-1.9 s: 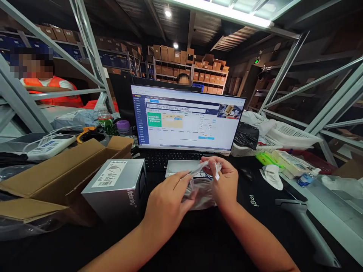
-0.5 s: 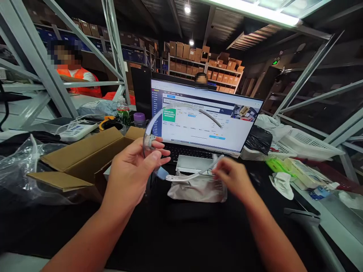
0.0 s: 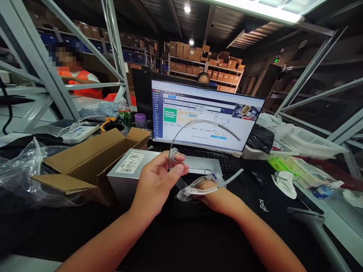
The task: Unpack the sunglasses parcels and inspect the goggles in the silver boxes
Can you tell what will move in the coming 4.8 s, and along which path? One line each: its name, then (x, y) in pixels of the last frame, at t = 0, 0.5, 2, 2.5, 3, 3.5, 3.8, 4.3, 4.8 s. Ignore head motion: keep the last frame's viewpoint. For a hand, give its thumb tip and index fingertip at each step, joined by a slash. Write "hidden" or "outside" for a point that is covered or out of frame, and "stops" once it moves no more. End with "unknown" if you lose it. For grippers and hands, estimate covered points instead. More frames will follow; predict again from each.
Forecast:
clear-framed sunglasses: (184, 162) (194, 162) hidden (194, 171) (198, 176) (192, 175) (196, 166) (204, 168) (189, 169)
light grey cleaning cloth: (285, 183) (285, 183) (285, 183) (287, 169) (289, 156) (208, 179) (200, 175) (208, 176) (245, 174)
white protective temple sleeve: (203, 182) (189, 203) stops
left hand: (183, 163)/(182, 160) (190, 159)/(188, 165) unknown

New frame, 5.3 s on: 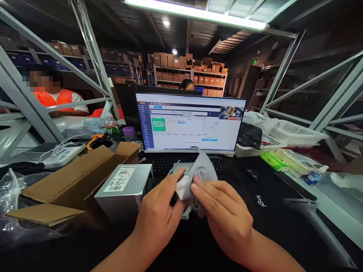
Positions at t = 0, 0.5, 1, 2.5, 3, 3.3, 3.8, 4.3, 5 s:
clear-framed sunglasses: (184, 185) (188, 190) (182, 186) (187, 180) (197, 187) (196, 185) (191, 183) (191, 185) (191, 189)
light grey cleaning cloth: (197, 178) (200, 183) (188, 179) (203, 203) (194, 192) (199, 192) (194, 193) (196, 194) (267, 163)
left hand: (179, 192)/(184, 171) (184, 195)/(194, 174) (178, 190)/(185, 169) (180, 186)/(181, 161) (187, 193)/(188, 168) (188, 192)/(186, 166) (184, 189)/(181, 163) (185, 189)/(182, 161) (175, 189)/(189, 170)
right hand: (206, 203)/(192, 190) (201, 193)/(193, 194) (195, 202)/(176, 196) (205, 191)/(196, 165) (200, 192)/(194, 185) (205, 181)/(204, 176) (194, 196)/(201, 182) (199, 190)/(205, 181) (267, 158)/(275, 155)

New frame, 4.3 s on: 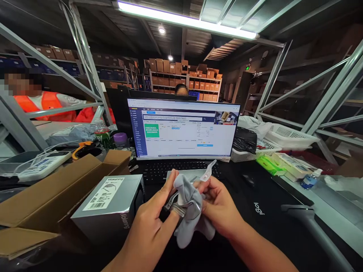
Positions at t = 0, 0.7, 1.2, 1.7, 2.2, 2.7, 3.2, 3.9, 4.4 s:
clear-framed sunglasses: (184, 200) (185, 204) (176, 207) (160, 193) (180, 198) (184, 196) (190, 187) (193, 193) (185, 179)
light grey cleaning cloth: (190, 209) (262, 174) (206, 217) (198, 202) (183, 219) (184, 211) (206, 197) (201, 202) (225, 170)
left hand: (178, 203)/(174, 172) (166, 205)/(182, 182) (169, 205)/(180, 189) (157, 198)/(160, 176) (170, 210)/(175, 188) (173, 206)/(181, 190) (176, 200)/(190, 191) (190, 214)/(191, 203) (181, 200)/(182, 197)
right hand: (192, 207)/(199, 195) (264, 168)/(272, 165) (213, 206)/(199, 194) (201, 195)/(212, 201) (173, 221)/(192, 228) (175, 217)/(194, 228) (210, 185)/(226, 190) (202, 191)/(220, 193) (235, 161)/(234, 162)

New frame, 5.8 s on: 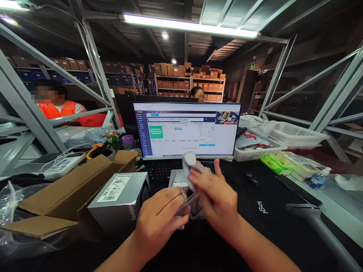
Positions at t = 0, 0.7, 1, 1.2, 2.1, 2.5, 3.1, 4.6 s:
clear-framed sunglasses: (188, 196) (183, 186) (180, 187) (175, 187) (188, 186) (192, 186) (193, 190) (203, 194)
light grey cleaning cloth: (192, 170) (197, 190) (195, 202) (185, 193) (190, 187) (196, 183) (195, 192) (206, 172)
left hand: (184, 204)/(188, 201) (184, 200)/(179, 191) (185, 202)/(180, 188) (179, 194)/(174, 185) (188, 200)/(186, 192) (191, 206)/(188, 200) (188, 209)/(188, 205) (192, 215)/(193, 209)
right hand: (199, 190)/(184, 181) (195, 174)/(202, 172) (193, 187)/(188, 184) (191, 196)/(182, 177) (191, 183)/(191, 174) (197, 175)/(200, 169) (189, 189)/(197, 181) (201, 168)/(207, 167)

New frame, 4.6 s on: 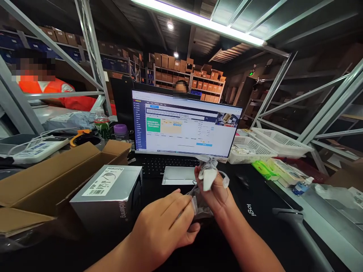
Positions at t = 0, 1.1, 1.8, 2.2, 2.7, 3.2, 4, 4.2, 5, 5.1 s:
clear-framed sunglasses: (204, 195) (204, 193) (202, 196) (197, 186) (191, 187) (194, 186) (187, 169) (208, 164) (200, 180) (207, 176)
light grey cleaning cloth: (208, 172) (225, 182) (201, 198) (205, 173) (218, 190) (270, 195) (277, 202) stops
left hand: (194, 216)/(194, 210) (195, 221)/(191, 216) (194, 217)/(194, 213) (186, 200)/(187, 197) (183, 198)/(184, 195) (190, 200)/(187, 194) (179, 196)/(169, 181) (170, 182)/(159, 158) (180, 186)/(183, 198) (181, 187)/(182, 200)
right hand: (204, 168)/(208, 167) (225, 179)/(225, 174) (192, 201)/(193, 189) (204, 172)/(206, 172) (217, 180)/(211, 177) (262, 172)/(259, 168) (208, 177)/(202, 177) (228, 170)/(221, 171) (217, 202)/(217, 206) (225, 198)/(223, 201)

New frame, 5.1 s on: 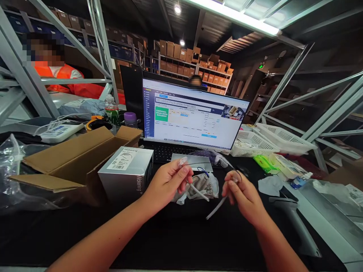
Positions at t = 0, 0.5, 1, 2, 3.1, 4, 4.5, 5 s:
clear-framed sunglasses: (213, 160) (238, 137) (233, 139) (232, 129) (228, 133) (222, 155) (214, 154) (210, 153)
white protective temple sleeve: (182, 199) (181, 199) (192, 182) (191, 188) (196, 194) (197, 199) (196, 194) (186, 185)
left hand: (191, 166)/(190, 178) (173, 210)/(187, 200) (185, 173)/(187, 168) (190, 170)/(176, 159) (191, 172)/(179, 162) (196, 170)/(190, 160) (193, 169)/(181, 153) (190, 163)/(187, 169)
right hand: (228, 180)/(225, 183) (257, 157)/(254, 161) (244, 155)/(241, 159) (250, 161)/(246, 163) (245, 161)/(241, 163) (247, 171)/(237, 169) (232, 167)/(225, 168) (228, 172)/(223, 174)

